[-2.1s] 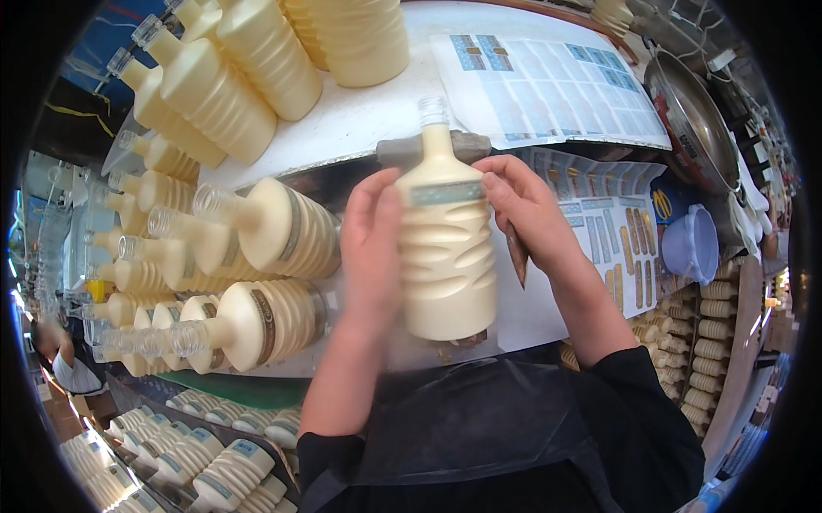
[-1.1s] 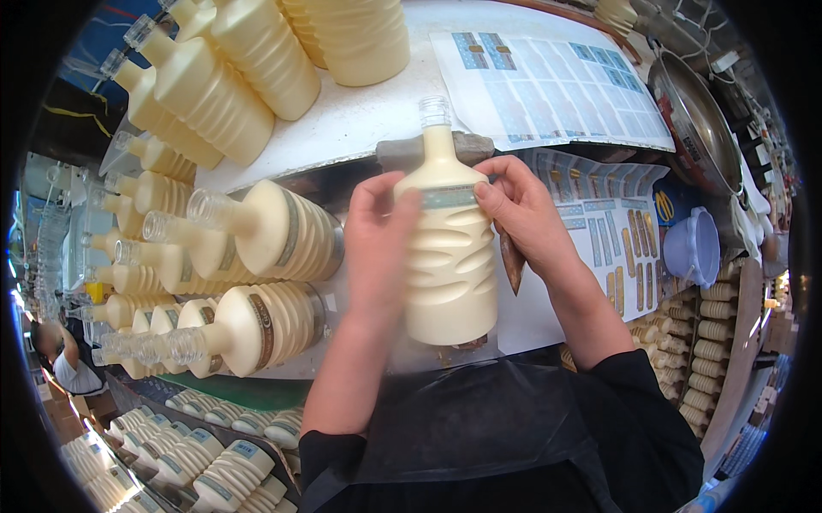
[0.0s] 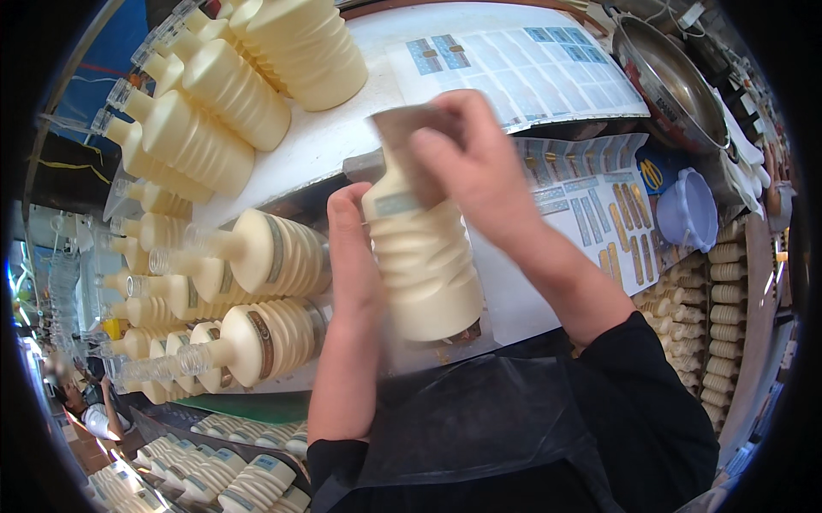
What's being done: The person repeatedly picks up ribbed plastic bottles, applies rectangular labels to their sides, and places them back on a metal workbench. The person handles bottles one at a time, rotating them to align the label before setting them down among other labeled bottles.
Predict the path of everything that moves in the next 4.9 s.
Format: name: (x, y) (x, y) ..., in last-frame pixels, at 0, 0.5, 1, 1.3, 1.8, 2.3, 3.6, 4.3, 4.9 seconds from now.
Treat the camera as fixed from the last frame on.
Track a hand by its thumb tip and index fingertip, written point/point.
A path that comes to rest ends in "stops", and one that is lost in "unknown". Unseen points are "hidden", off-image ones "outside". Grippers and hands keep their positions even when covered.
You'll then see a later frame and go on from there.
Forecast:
cream ribbed bottle: (420, 246) (420, 250) (419, 261) (422, 261) (432, 252) (437, 291) (424, 248) (413, 248) (415, 246)
brown flat scraper card: (408, 141) (449, 139) (374, 146) (373, 147) (422, 153) hidden (446, 145) (529, 142) (569, 143)
blue barcode label: hidden hidden hidden hidden hidden hidden (594, 51) (571, 56) (539, 75)
left hand: (348, 193)/(371, 187) (365, 204)/(365, 191) (369, 206)/(377, 189) (373, 205)/(380, 189) (378, 197)/(378, 191) (354, 202)/(381, 194) (427, 255)/(356, 204) (420, 289)/(360, 240) (418, 283)/(360, 238)
right hand: (421, 134)/(427, 109) (458, 147)/(461, 119) (393, 163)/(384, 127) (394, 162)/(385, 122) (440, 144)/(433, 115) (357, 186)/(363, 161) (471, 153)/(467, 116) (575, 78)/(571, 76) (561, 101)/(544, 90)

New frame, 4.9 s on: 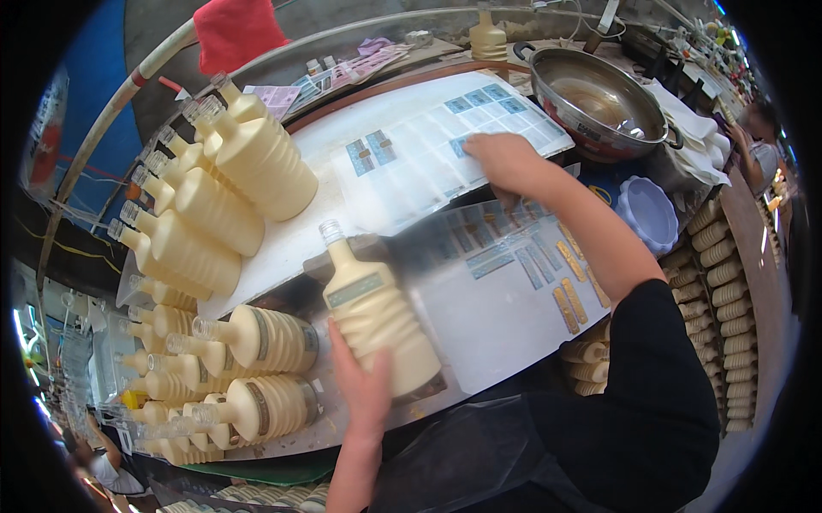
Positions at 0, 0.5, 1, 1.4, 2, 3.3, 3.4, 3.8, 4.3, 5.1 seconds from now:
brown flat scraper card: (507, 198) hidden hidden hidden (461, 394) (461, 394) (461, 394) (460, 395) (406, 356) (422, 343)
blue barcode label: (461, 146) (476, 165) (384, 389) (387, 382) (393, 376) (395, 375) (395, 375) (395, 375) (387, 376) (401, 373)
left hand: (383, 351)/(332, 320) (378, 348)/(333, 326) (382, 377)/(356, 349) (388, 362)/(353, 341) (395, 371)/(355, 342) (388, 370)/(355, 341) (391, 370)/(355, 341) (392, 372)/(355, 341) (405, 374)/(356, 344) (388, 358)/(353, 340)
right hand: (491, 161)/(476, 155) (493, 186)/(485, 168) (436, 371)/(418, 372) (440, 372)/(422, 367) (416, 363)/(433, 309) (413, 358)/(417, 319) (412, 360)/(416, 319) (413, 362)/(415, 320) (412, 360)/(396, 338) (437, 344)/(429, 320)

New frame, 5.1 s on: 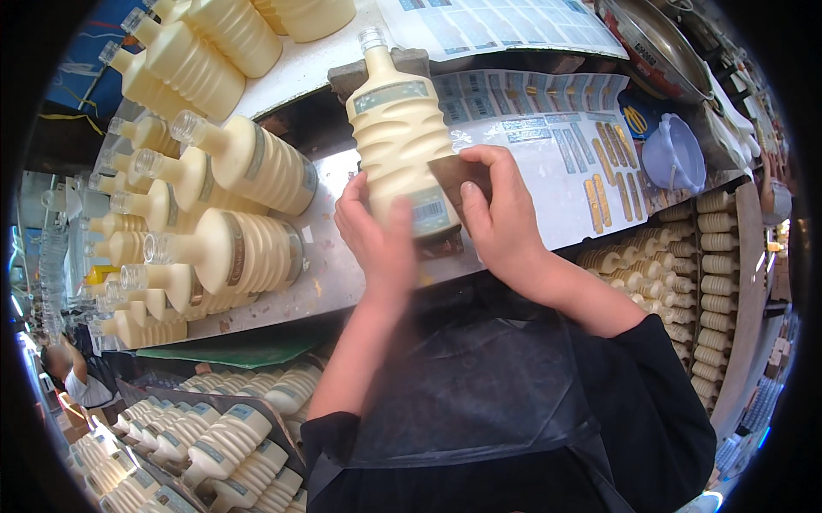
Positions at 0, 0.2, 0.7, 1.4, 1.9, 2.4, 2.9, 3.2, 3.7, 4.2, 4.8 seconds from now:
cream ribbed bottle: (403, 144) (403, 145) (403, 145) (403, 145) (404, 146) (385, 167) (379, 194) (376, 247) (156, 396) (221, 305) (230, 33)
brown flat scraper card: (456, 180) (465, 168) (452, 186) (433, 214) (446, 206) (458, 198) (462, 250) (469, 255) (477, 191) (477, 190) (507, 169)
blue barcode label: (426, 210) (424, 211) (421, 206) (420, 209) (411, 207) (437, 230) (445, 255) (444, 311) (219, 451) hidden hidden
left hand: (405, 200)/(362, 177) (397, 198)/(359, 176) (369, 191)/(365, 172) (332, 119)/(346, 107) (370, 55)/(359, 44) (331, 58)/(312, 60) (295, 118)/(272, 131) (315, 230)/(283, 226) (98, 407)/(82, 421) (169, 322)/(136, 330) outside
right hand: (472, 185)/(470, 153) (474, 181)/(473, 149) (425, 258)/(408, 248) (466, 213)/(442, 198) (420, 265)/(392, 245) (484, 207)/(477, 192) (466, 283)/(450, 285) (478, 252)/(469, 255) (479, 191)/(467, 167) (491, 184)/(468, 151) (521, 165)/(495, 140)

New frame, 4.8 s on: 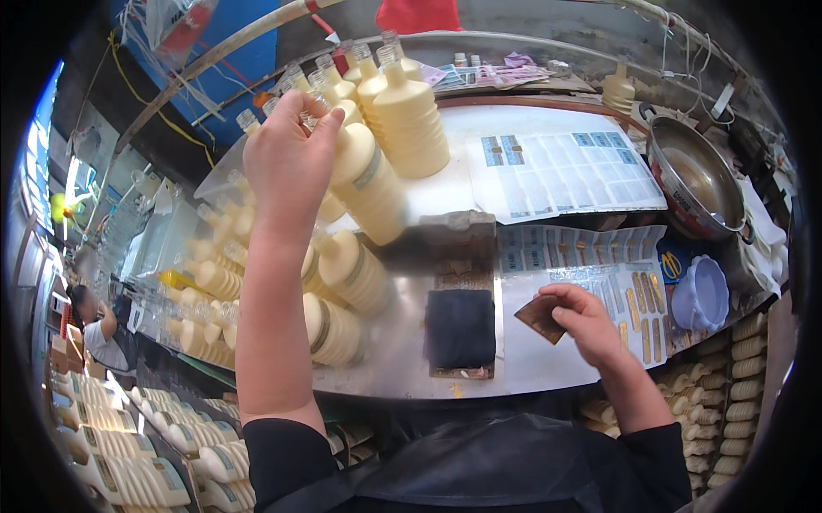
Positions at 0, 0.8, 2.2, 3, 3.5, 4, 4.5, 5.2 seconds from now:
cream ribbed bottle: (363, 177) (387, 156) (416, 148) stops
cream ribbed bottle: (411, 122) (422, 128) (473, 285) (458, 287) stops
brown flat scraper card: (542, 317) (425, 111) (546, 288) (569, 381) (600, 401) (584, 407) (568, 413) (641, 339)
left hand: (339, 114)/(320, 121) (374, 97)/(359, 100) (470, 309)/(462, 274) (454, 311)/(425, 273) (438, 304)/(417, 275) (435, 306)/(419, 280) (440, 308)/(423, 281) (444, 315)/(416, 282)
right hand: (554, 315)/(538, 293) (393, 77)/(414, 65) (501, 228)/(509, 201) (565, 340)/(567, 329) (613, 372)/(616, 358) (605, 354)/(606, 334) (579, 376)/(578, 350) (650, 289)/(650, 285)

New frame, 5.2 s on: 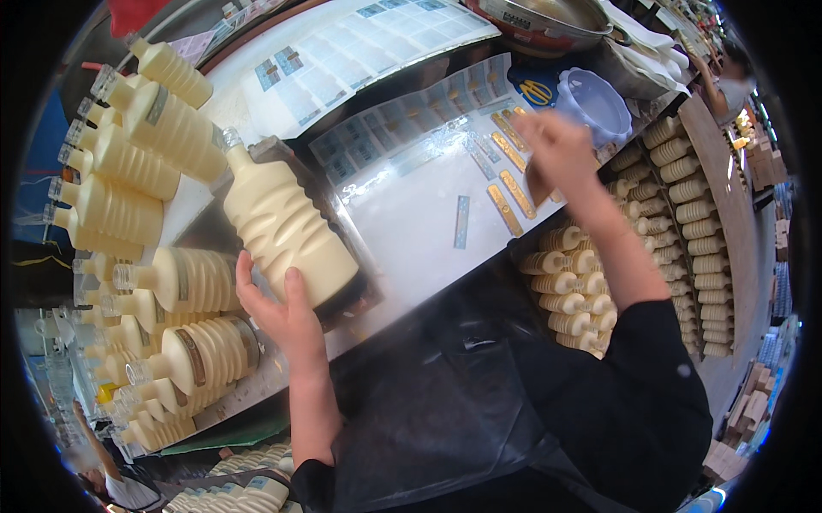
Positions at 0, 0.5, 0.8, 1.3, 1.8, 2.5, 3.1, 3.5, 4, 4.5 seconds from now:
brown flat scraper card: (537, 182) (533, 175) (530, 171) (525, 163) (509, 192) (481, 242) (376, 232) (349, 208) (347, 209) (364, 200)
blue strip label: (461, 222) (461, 222) (461, 222) (461, 222) (467, 219) (394, 188) (268, 214) (261, 197) (265, 195) (272, 196)
left hand: (288, 272)/(246, 254) (292, 274)/(253, 256) (294, 283)/(253, 262) (293, 278)/(253, 259) (293, 276)/(247, 263) (401, 205)/(382, 190) (258, 223)/(263, 223) (241, 216)/(243, 212) (246, 204)/(242, 200) (240, 209)/(240, 205)
right hand: (519, 124)/(518, 120) (540, 12)/(547, 11) outside (461, 126)/(457, 129) (483, 271)/(477, 242) (421, 184)/(396, 192) (297, 205)/(308, 208) (287, 175)/(300, 174) (293, 176)/(302, 175) (303, 160)/(308, 160)

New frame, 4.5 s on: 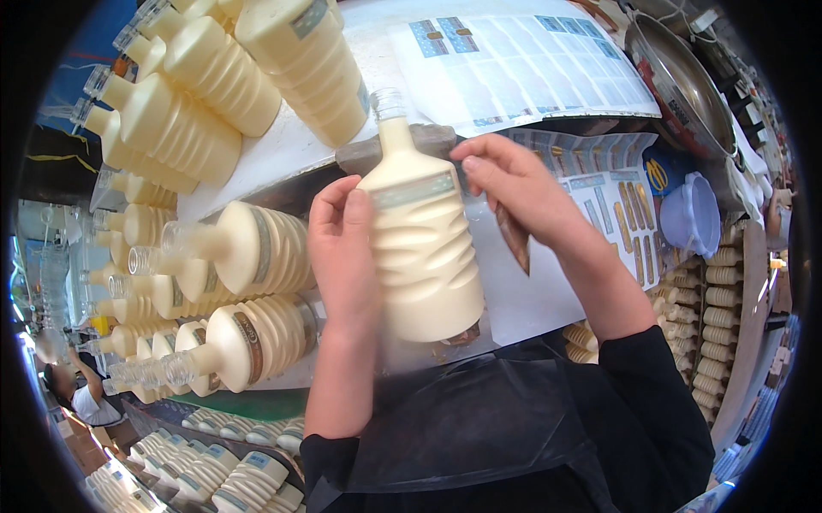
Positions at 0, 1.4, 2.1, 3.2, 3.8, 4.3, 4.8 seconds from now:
brown flat scraper card: (514, 239) (522, 245) (503, 255) (529, 262) (525, 273) (509, 289) (502, 261)
blue strip label: (411, 192) (426, 190) (426, 192) (433, 190) (422, 192) (399, 199) (399, 198)
left hand: (363, 191)/(356, 182) (365, 208)/(365, 181) (397, 205)/(377, 184) (432, 243)/(368, 196) (421, 242)/(365, 195) (396, 248)/(352, 197) (351, 214)/(345, 185)
right hand: (462, 165)/(459, 164) (473, 167)/(452, 165) (453, 180)/(453, 164) (481, 183)/(460, 175) (474, 218)/(444, 180) (466, 222)/(436, 176) (455, 184)/(435, 161)

